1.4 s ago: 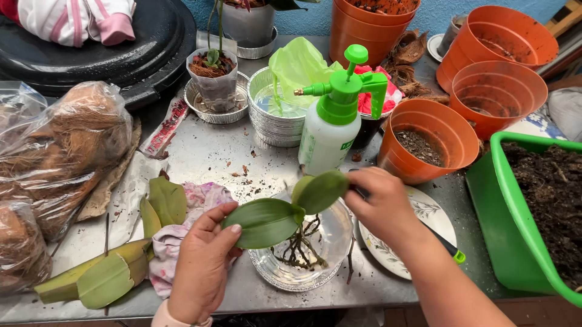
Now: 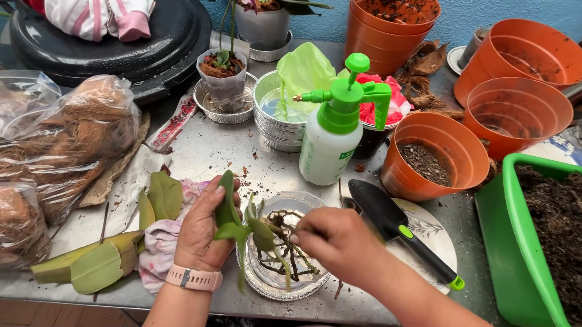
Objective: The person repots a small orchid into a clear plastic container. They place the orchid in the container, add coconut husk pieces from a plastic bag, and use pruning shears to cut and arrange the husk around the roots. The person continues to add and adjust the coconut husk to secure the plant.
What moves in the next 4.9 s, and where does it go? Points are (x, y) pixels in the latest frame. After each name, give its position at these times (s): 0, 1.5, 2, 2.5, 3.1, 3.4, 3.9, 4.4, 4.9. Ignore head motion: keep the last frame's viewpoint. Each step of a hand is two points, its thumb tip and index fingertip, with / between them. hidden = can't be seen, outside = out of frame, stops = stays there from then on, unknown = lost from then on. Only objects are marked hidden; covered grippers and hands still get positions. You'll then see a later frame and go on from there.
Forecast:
small orchid plant: (250, 233) (249, 220) (248, 218) (260, 214) (277, 188) (276, 193) (276, 203) (277, 214) (285, 211)
left hand: (223, 191)/(222, 176) (225, 189)/(219, 180) (224, 187)/(221, 178) (233, 182)/(223, 174) (263, 219)/(223, 173) (261, 221)/(232, 172) (264, 225)/(256, 193) (242, 233)/(243, 191) (255, 286)/(250, 257)
right hand: (294, 237)/(300, 242) (322, 196)/(304, 209) (305, 217)/(297, 219) (293, 223)/(284, 210) (298, 207)/(292, 197) (289, 217)/(284, 192) (292, 226)/(293, 198) (285, 225)/(294, 200) (305, 223)/(306, 213)

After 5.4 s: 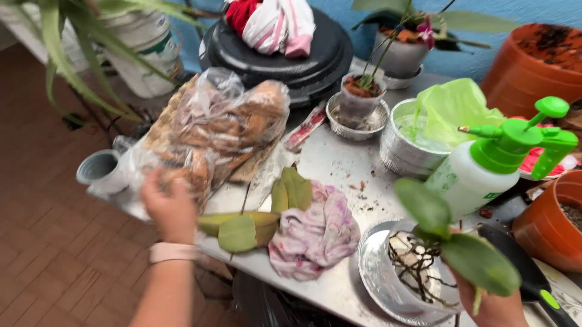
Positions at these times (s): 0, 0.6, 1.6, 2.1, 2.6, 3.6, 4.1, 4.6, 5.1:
small orchid plant: (444, 242) (414, 244) (414, 244) (414, 244) (431, 251) (425, 257) (427, 258) (430, 258) (443, 248)
zip bag of brown chips: (215, 95) (213, 86) (325, 260) outside outside outside outside outside outside
left hand: (185, 182)/(175, 168) (190, 83)/(193, 88) unknown
right hand: (446, 261)/(449, 237) (489, 275)/(487, 255) outside/(364, 274) outside outside outside outside outside outside

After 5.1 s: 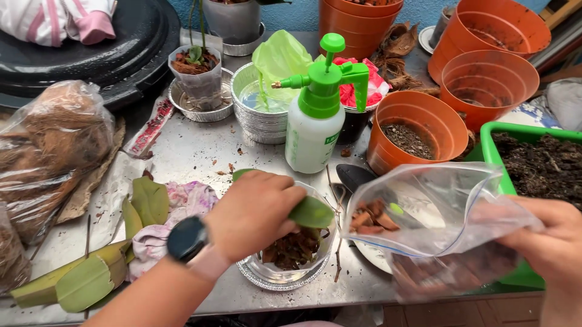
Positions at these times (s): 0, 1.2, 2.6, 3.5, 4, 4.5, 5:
small orchid plant: (293, 207) (277, 201) (285, 205) (285, 205) (285, 205) (278, 206) (260, 206)
clear plastic container: (291, 243) (291, 243) (285, 239) (271, 244) (250, 241) (264, 226) (243, 229)
zip bag of brown chips: (432, 229) (351, 249) (386, 260) (76, 173) (121, 147) stops
left hand: (293, 229)/(294, 203) (280, 198)/(299, 193) (296, 275)/(305, 235) outside (196, 258)/(190, 226) (243, 247)/(237, 237) (76, 249)/(34, 222)
right hand: (490, 227)/(474, 211) (355, 236)/(375, 246) (437, 287)/(428, 268) (268, 307)/(268, 252) (265, 234)/(272, 187) (264, 234)/(268, 191) (234, 244)/(237, 204)

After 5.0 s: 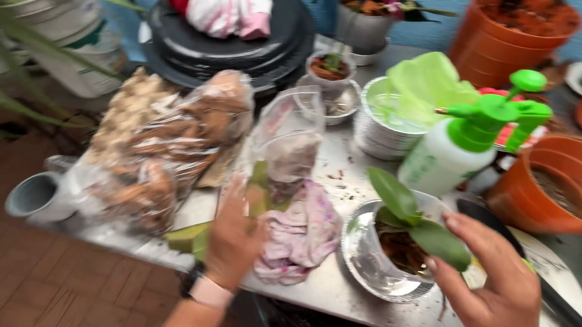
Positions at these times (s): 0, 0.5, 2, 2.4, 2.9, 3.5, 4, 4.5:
small orchid plant: (415, 223) (431, 211) stops
clear plastic container: (409, 243) (422, 241) stops
small plastic bag of coconut husk: (132, 195) (149, 186) (319, 278) (334, 266) (316, 244) (309, 219) stops
fibrous coconut husk piece: hidden hidden hidden hidden (400, 278) (524, 263) (474, 214) (441, 197)
left hand: (264, 218)/(246, 187) (117, 174)/(115, 176) (319, 251)/(325, 208) (330, 250)/(331, 232) (307, 202)/(316, 197) (460, 266)/(486, 229) (449, 219)/(458, 221) (428, 223)/(422, 220)
right hand: (427, 261)/(446, 224) (303, 274)/(300, 255) (356, 312)/(356, 303) (350, 269)/(374, 239) (446, 306)/(450, 289) (549, 287)/(546, 245) (472, 236)/(481, 235) (553, 255)/(553, 235)

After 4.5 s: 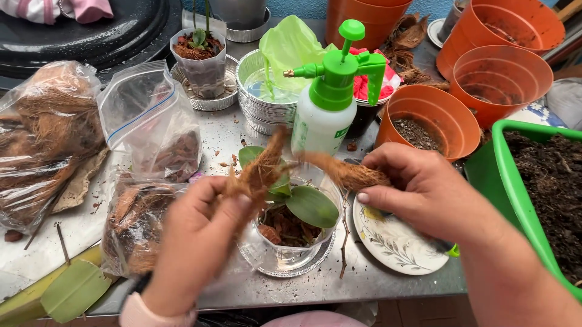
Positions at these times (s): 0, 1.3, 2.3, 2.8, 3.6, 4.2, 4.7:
fibrous coconut husk piece: (259, 173) (217, 255) hidden (498, 284) outside outside (447, 263)
left hand: (252, 202)/(250, 200) (214, 266)/(221, 251) unknown
right hand: (358, 203)/(359, 184) outside/(233, 325) (502, 254)/(505, 240) outside outside outside outside/(508, 309)

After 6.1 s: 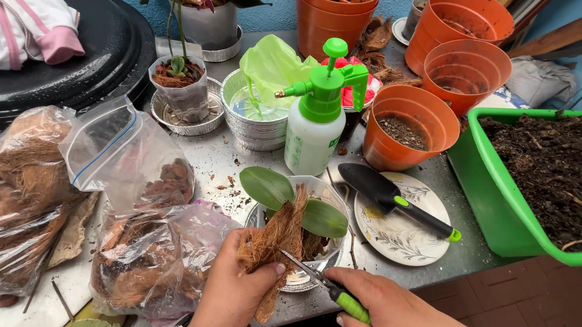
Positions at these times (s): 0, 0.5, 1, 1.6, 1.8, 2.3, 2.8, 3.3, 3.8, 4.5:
fibrous coconut husk piece: (276, 241) (280, 247) (285, 245) (276, 258) (270, 235) (274, 217) (272, 226) (279, 237) (282, 224) (288, 235)
green and black pruning shears: (333, 289) (332, 300) (330, 296) (342, 276) (343, 293) (369, 295) (335, 280) (335, 298) (351, 299) (342, 298)
left hand: (282, 266)/(266, 236) (273, 276)/(270, 241) (272, 273)/(263, 243) (287, 284)/(278, 250) (251, 271)/(258, 231) (261, 251)/(281, 214) (275, 262)/(273, 253) (288, 267)/(298, 242) (283, 257)/(287, 251) (286, 267)/(290, 257)
right hand: (338, 322)/(322, 272) outside/(323, 287) (330, 326)/(321, 279) (347, 301)/(337, 297) (353, 321)/(342, 318) outside/(365, 287) (347, 298)/(360, 306) (354, 320)/outside outside/(357, 321) outside/(322, 313)

